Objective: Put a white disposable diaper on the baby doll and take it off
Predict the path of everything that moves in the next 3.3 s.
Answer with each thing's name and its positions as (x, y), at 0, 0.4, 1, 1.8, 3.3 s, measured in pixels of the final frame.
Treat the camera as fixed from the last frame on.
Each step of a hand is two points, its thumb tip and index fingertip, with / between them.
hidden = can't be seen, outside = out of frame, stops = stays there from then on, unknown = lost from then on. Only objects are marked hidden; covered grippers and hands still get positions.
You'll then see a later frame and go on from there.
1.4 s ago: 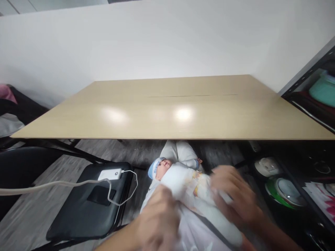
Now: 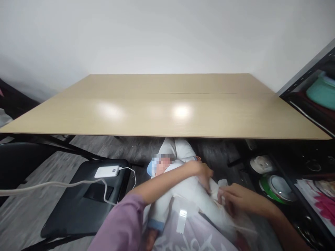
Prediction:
baby doll in white outfit: (186, 190) (185, 186) (175, 184) (174, 187) (196, 144)
white disposable diaper: (222, 202) (211, 196) (210, 165) (191, 152) hidden
left hand: (206, 192)/(209, 183) (219, 189)/(216, 176) (214, 211)/(215, 195) (209, 215)/(215, 202) (173, 141)/(168, 129)
right hand: (218, 192)/(222, 207) (212, 207)/(217, 208) (209, 175)/(209, 172) (204, 156)/(208, 150) (219, 133)/(219, 129)

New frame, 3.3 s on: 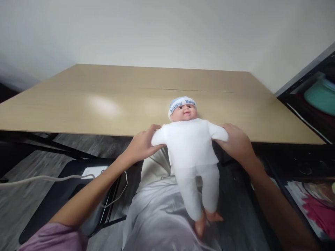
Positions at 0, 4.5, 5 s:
baby doll in white outfit: (191, 148) (176, 81) (176, 81)
left hand: (165, 144)/(161, 130) outside/(222, 231) (174, 172)/(173, 175)
right hand: (215, 135)/(216, 131) (143, 225)/(132, 233) (203, 178)/(200, 177)

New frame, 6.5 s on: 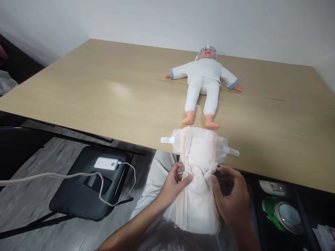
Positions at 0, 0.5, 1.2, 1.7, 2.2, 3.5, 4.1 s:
baby doll in white outfit: (204, 75) (204, 75) (204, 75) (205, 76) (207, 68) (204, 72) (203, 71)
white disposable diaper: (198, 176) (192, 160) (193, 155) (195, 148) (198, 147) (196, 107) (196, 107)
left hand: (193, 176)/(184, 172) (181, 175)/(182, 168) (187, 118)/(206, 106) (200, 118)/(209, 119) (225, 85)/(232, 74) (187, 107)/(195, 97) (177, 110)/(189, 106)
right hand: (212, 176)/(219, 168) (190, 151)/(189, 134) (190, 151)/(189, 135) (189, 151)/(188, 134) (187, 131)/(186, 116) (218, 111)/(207, 107) (221, 112)/(210, 114)

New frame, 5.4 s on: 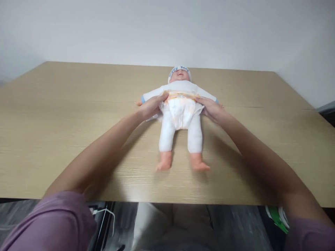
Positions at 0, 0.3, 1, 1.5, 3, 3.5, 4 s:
white disposable diaper: (181, 110) (181, 119) (180, 126) (178, 126) (179, 125) (176, 123) (181, 121)
left hand: (170, 92)/(173, 99) (168, 99)/(167, 110) (200, 113)/(196, 106) (197, 116)/(196, 102) (168, 97)/(170, 102) unknown

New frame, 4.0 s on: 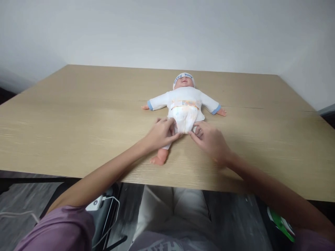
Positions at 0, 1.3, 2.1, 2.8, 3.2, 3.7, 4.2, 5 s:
baby doll in white outfit: (184, 100) (184, 100) (184, 100) (184, 100) (184, 100) (184, 100) (184, 100) (185, 110)
white disposable diaper: (185, 117) (187, 120) (187, 121) (188, 120) (189, 122) (187, 124) stops
left hand: (183, 134)/(174, 133) (180, 128)/(173, 122) (179, 125)/(178, 124) (173, 120)/(171, 117) (200, 113)/(197, 105) (199, 117)/(195, 107) (191, 106)/(192, 95) (168, 110)/(161, 109)
right hand: (191, 133)/(194, 132) (194, 127)/(201, 126) (193, 128)/(196, 131) (206, 122)/(208, 120) (198, 105)/(204, 112) (194, 106)/(201, 111) (201, 124)/(196, 110) (202, 108)/(204, 107)

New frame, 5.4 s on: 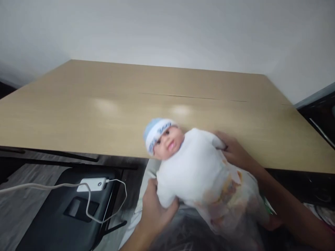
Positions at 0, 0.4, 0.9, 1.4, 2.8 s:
baby doll in white outfit: (202, 174) (183, 232) (183, 232) (183, 232) (186, 209)
white disposable diaper: (230, 201) (230, 201) outside outside hidden
left hand: (170, 192)/(161, 186) outside/(152, 246) outside/(174, 223) (194, 231)/(192, 226) (216, 233)/(216, 219)
right hand: (210, 149)/(205, 141) (196, 198)/(185, 186) (196, 211)/(195, 209) (199, 201)/(198, 198) unknown

